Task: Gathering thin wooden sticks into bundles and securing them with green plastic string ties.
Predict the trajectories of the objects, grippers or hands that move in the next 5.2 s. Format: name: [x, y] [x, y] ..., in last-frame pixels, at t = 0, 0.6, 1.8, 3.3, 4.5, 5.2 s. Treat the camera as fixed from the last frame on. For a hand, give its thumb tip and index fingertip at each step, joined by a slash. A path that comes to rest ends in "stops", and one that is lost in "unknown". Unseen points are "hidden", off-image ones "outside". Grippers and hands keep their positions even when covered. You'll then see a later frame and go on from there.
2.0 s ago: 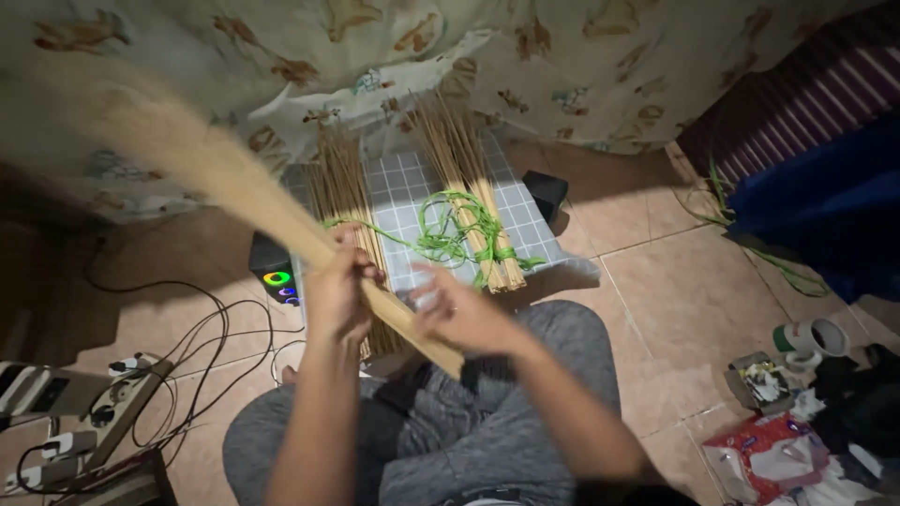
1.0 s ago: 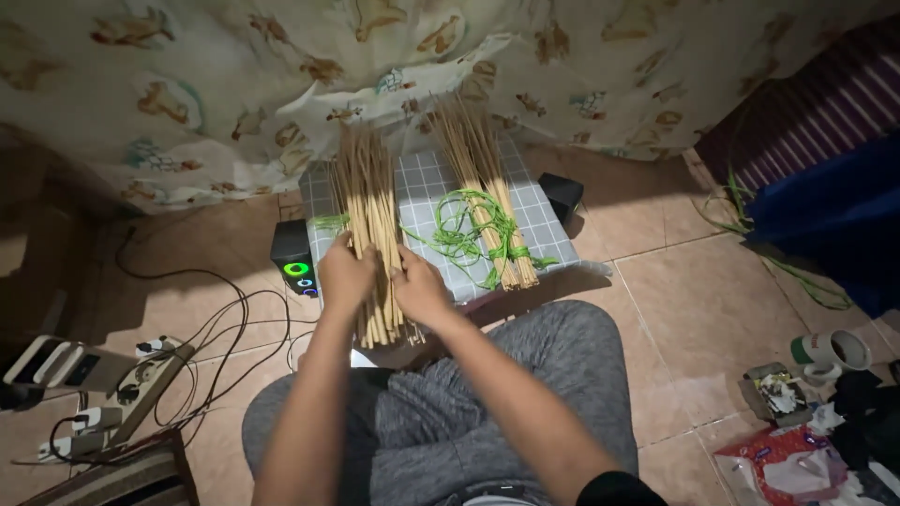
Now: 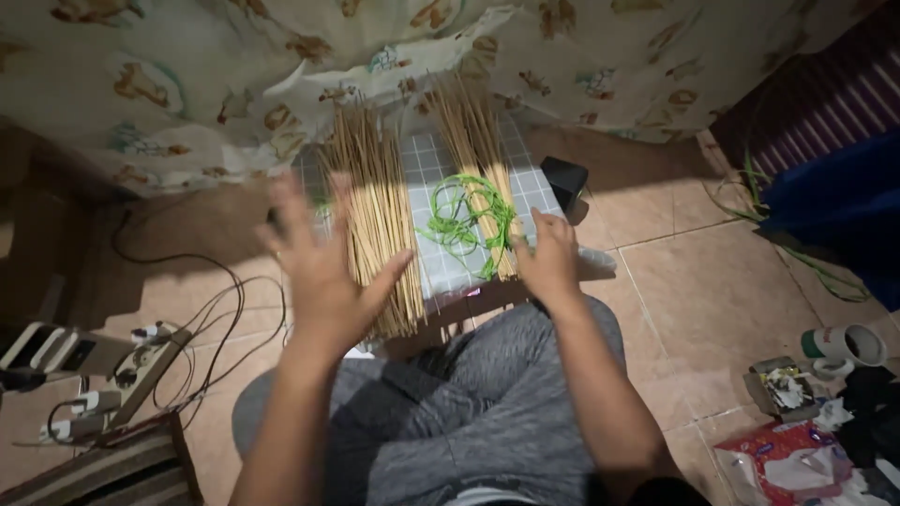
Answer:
green plastic string tie: [523, 244] [523, 244] [523, 244] [523, 244] [523, 225] [543, 283]
left hand: [411, 261]/[343, 191] [397, 285]/[364, 257] [316, 297]/[307, 297] [307, 293]/[302, 299] [304, 289]/[299, 297] [438, 246]/[420, 218]
right hand: [515, 244]/[529, 214] [471, 223]/[468, 217] [495, 243]/[497, 228] [535, 238]/[533, 231] [522, 243]/[542, 215] [533, 275]/[544, 232]

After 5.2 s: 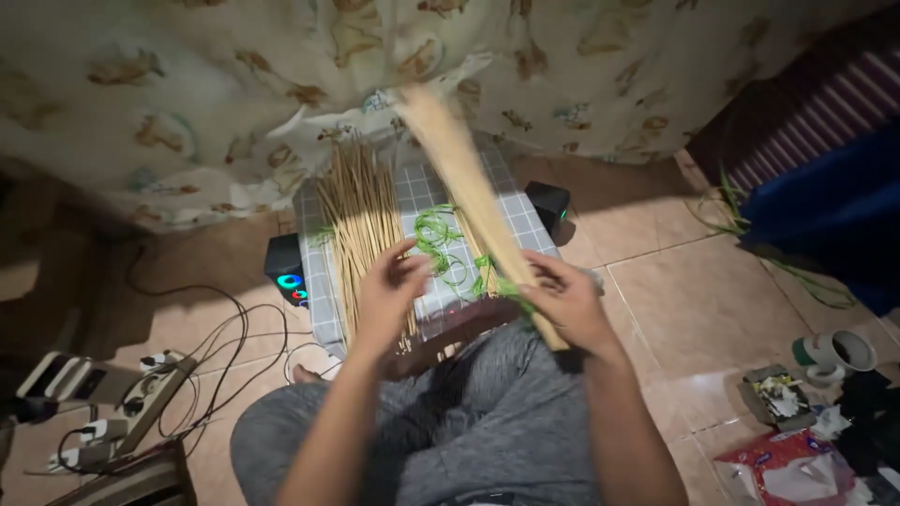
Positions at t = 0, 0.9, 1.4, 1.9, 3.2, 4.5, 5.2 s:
bundle of thin wooden sticks: [481, 211] [223, 213] [212, 198] [178, 259] [360, 262] [373, 248] hidden
green plastic string tie: [520, 299] [394, 267] [422, 261] [369, 251] hidden hidden hidden
large pile of loose wooden sticks: [366, 239] [366, 239] [366, 239] [366, 239] [366, 239] [360, 259] [370, 245]
left hand: [423, 267]/[407, 242] [325, 207]/[313, 191] [312, 200]/[298, 194] [242, 225]/[256, 242] [396, 266]/[390, 262] [359, 257]/[342, 258] [371, 266]/[341, 268]
right hand: [516, 294]/[524, 253] [439, 316]/[436, 316] [526, 251]/[519, 254] [625, 231]/[620, 230] [402, 352]/[412, 327] [397, 287]/[404, 264] [405, 289]/[404, 267]

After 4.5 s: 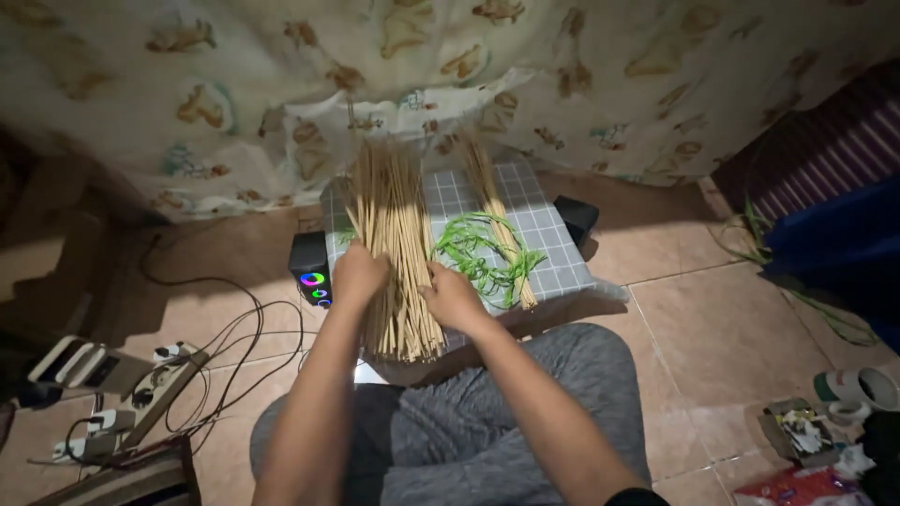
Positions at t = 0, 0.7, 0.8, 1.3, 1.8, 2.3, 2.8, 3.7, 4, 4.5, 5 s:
bundle of thin wooden sticks: [499, 221] [499, 221] [499, 221] [499, 221] [492, 218] [502, 228] [510, 218] [520, 219] [517, 208] [377, 154] [338, 151]
green plastic string tie: [520, 267] [520, 267] [520, 267] [518, 264] [513, 262] [527, 272] [533, 269] [551, 267] [556, 270] [508, 280] [489, 255]
large pile of loose wooden sticks: [387, 256] [399, 243] [399, 243] [397, 251] stops
left hand: [385, 255]/[366, 254] [397, 264]/[366, 265] [396, 263]/[362, 256] [366, 275]/[348, 264] [375, 307]/[375, 322] [452, 394]/[432, 374] [449, 386]/[432, 383] [452, 389]/[433, 386] [453, 402]/[442, 375] [486, 215]/[464, 200] [457, 184]/[448, 185]
right hand: [422, 287]/[429, 264] [431, 290]/[429, 267] [433, 289]/[431, 267] [538, 266]/[539, 255] [509, 279]/[529, 238] [516, 284]/[533, 250] [528, 276]/[538, 246] [542, 270]/[550, 257] [553, 269]/[557, 252] [496, 291]/[510, 254] [508, 260]/[505, 260]

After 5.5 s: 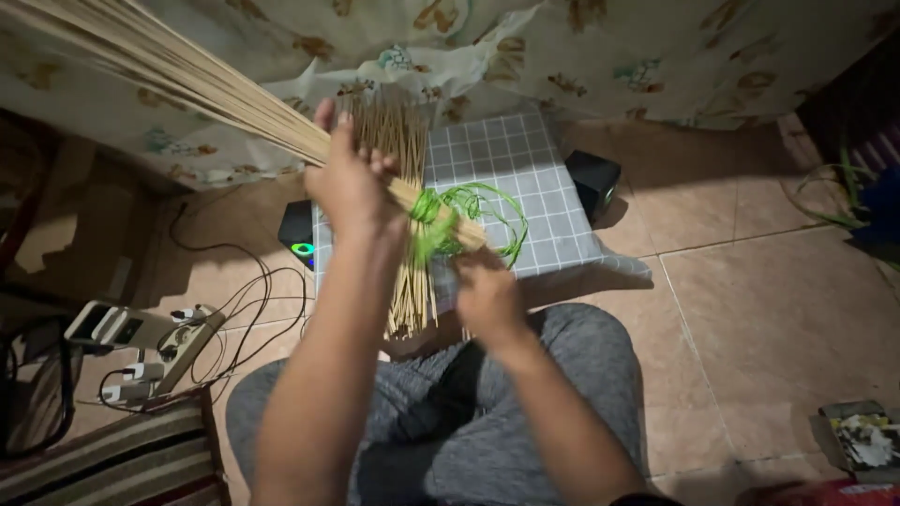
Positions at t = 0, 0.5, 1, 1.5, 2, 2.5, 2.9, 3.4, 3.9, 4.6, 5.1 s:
bundle of thin wooden sticks: [274, 124] [190, 197] [105, 223] [218, 204] [203, 215] [395, 204] [389, 197] [393, 208] [398, 209] [403, 208] hidden
green plastic string tie: [427, 214] [354, 223] [294, 211] hidden hidden hidden hidden hidden hidden hidden hidden
large pile of loose wooden sticks: [398, 176] [398, 176] [398, 176] [398, 176] [398, 176] [398, 176] [398, 176] [398, 176] [272, 243] [307, 231] [325, 228]
left hand: [335, 122]/[331, 111] [256, 171]/[264, 178] [121, 180]/[148, 214] [326, 181]/[342, 186] [269, 195]/[300, 199] [400, 229]/[401, 225] [398, 240]/[393, 261] [380, 235]/[387, 248] [376, 238]/[367, 237] [388, 237]/[386, 243] [389, 236]/[381, 230]
right hand: [472, 268]/[463, 267] [576, 206]/[568, 221] [693, 200]/[680, 203] [400, 241]/[406, 226] [488, 234]/[490, 177] [421, 279]/[421, 280] [398, 264]/[402, 264] [385, 257]/[392, 260] [393, 262]/[407, 263] [405, 258]/[417, 262] [403, 262]/[418, 262]

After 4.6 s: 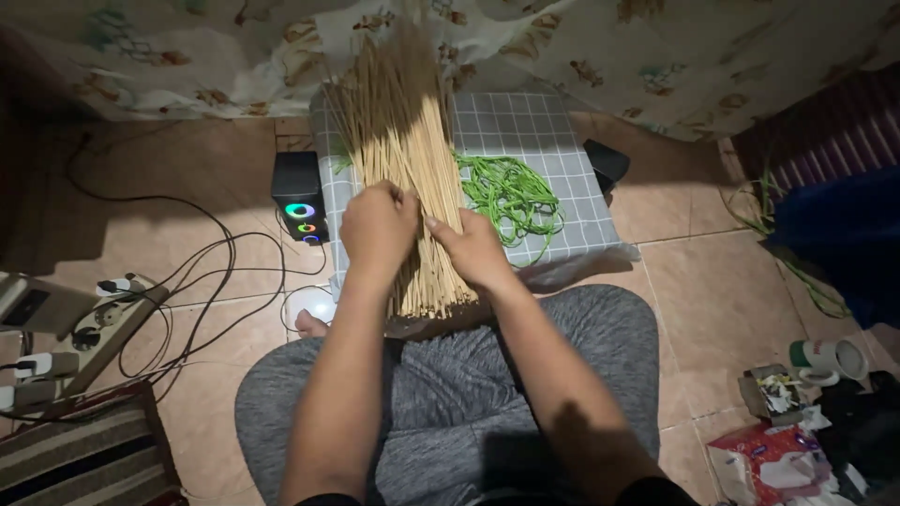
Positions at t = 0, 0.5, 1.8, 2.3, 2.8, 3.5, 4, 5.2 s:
left hand: [409, 199]/[400, 206] [409, 199]/[393, 191] [412, 187]/[390, 182] [415, 187]/[394, 184] [415, 194]/[395, 182] [409, 196]/[364, 171] [402, 205]/[356, 175] [361, 215]/[347, 207]
right hand: [431, 225]/[436, 230] [429, 229]/[437, 230] [438, 228]/[447, 231] [446, 223]/[446, 208] [434, 224]/[456, 193] [437, 224]/[442, 195] [490, 197]/[486, 162] [419, 271]/[424, 226]

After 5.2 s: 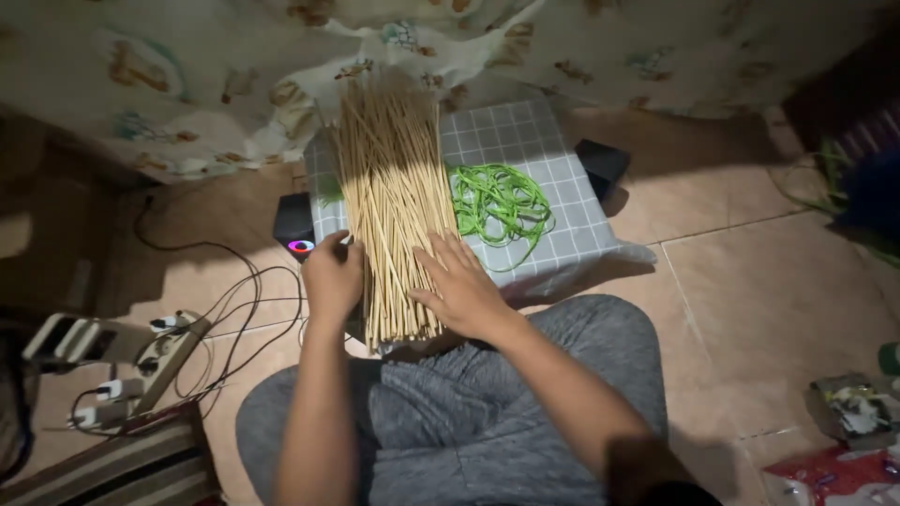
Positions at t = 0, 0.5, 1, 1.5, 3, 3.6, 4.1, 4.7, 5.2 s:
left hand: [357, 246]/[349, 239] [358, 247]/[354, 240] [358, 250]/[352, 242] [357, 248]/[348, 245] [372, 244]/[356, 240] [361, 229]/[344, 218] [412, 244]/[394, 210] [420, 253]/[398, 216] [419, 253]/[403, 218]
right hand: [407, 295]/[415, 251] [538, 270]/[539, 273] [445, 359]/[466, 362] [449, 355]/[468, 365] [471, 333]/[451, 308] [421, 271]/[433, 231] [417, 260]/[420, 225] [430, 252]/[436, 217] [431, 254]/[436, 220]

